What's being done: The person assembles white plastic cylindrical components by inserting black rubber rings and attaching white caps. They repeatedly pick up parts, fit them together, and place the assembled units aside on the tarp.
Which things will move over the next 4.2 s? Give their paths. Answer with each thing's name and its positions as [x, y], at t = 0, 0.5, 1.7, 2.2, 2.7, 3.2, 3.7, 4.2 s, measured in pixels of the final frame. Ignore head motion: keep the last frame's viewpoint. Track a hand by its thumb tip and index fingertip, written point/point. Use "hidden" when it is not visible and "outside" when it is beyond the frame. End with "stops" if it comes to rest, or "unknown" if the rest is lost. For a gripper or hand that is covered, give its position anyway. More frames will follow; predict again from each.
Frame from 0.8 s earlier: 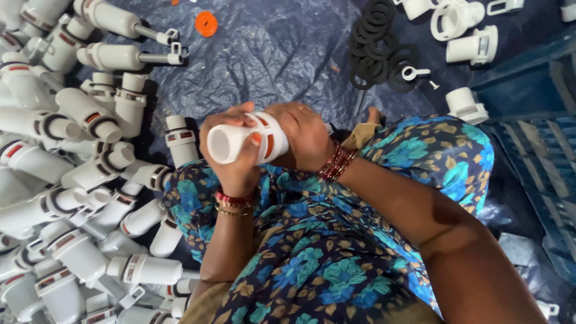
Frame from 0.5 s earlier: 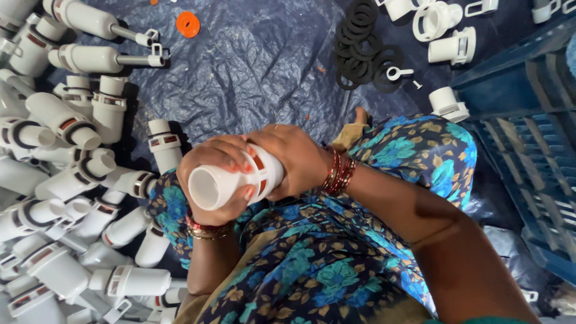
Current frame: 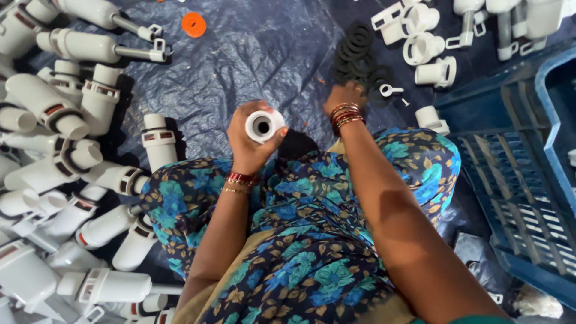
white flush valve with slotted cap: [265, 126] [248, 122] [262, 112] [196, 101] hidden hidden hidden hidden
black rubber ring: hidden [355, 65] hidden [213, 95] hidden hidden hidden hidden
white valve body with orange seal and grey stem: [468, 5] [468, 5] [468, 5] [468, 5] [468, 5] outside [269, 61] [212, 130]
left hand: [286, 128]/[265, 109] [267, 130]/[246, 110] [245, 124]/[245, 98] [225, 116]/[196, 104] [219, 94]/[197, 72] [239, 98]/[228, 83] [240, 103]/[230, 76] [250, 118]/[239, 97]
right hand: [327, 103]/[336, 89] [359, 62]/[358, 57] [266, 126]/[266, 91] [305, 93]/[302, 61] [465, 13]/[484, 11] outside [428, 11]/[420, 11] [338, 60]/[337, 46]

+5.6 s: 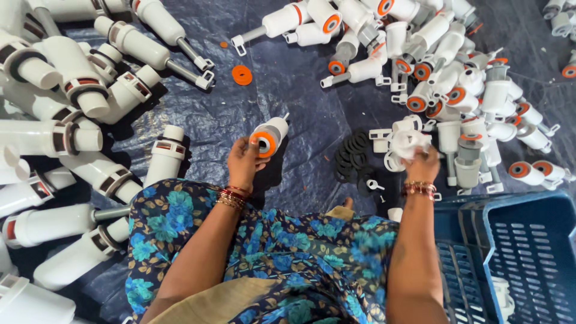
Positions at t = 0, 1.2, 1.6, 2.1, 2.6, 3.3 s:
white valve body with orange seal and grey stem: [272, 134] [289, 137] [294, 140] stops
white slotted cap: [409, 145] [293, 176] stops
left hand: [255, 140]/[257, 140] [286, 166]/[288, 156] [290, 173]/[291, 161] [289, 172]/[287, 160] stops
right hand: [412, 143]/[426, 138] [303, 170]/[305, 160] stops

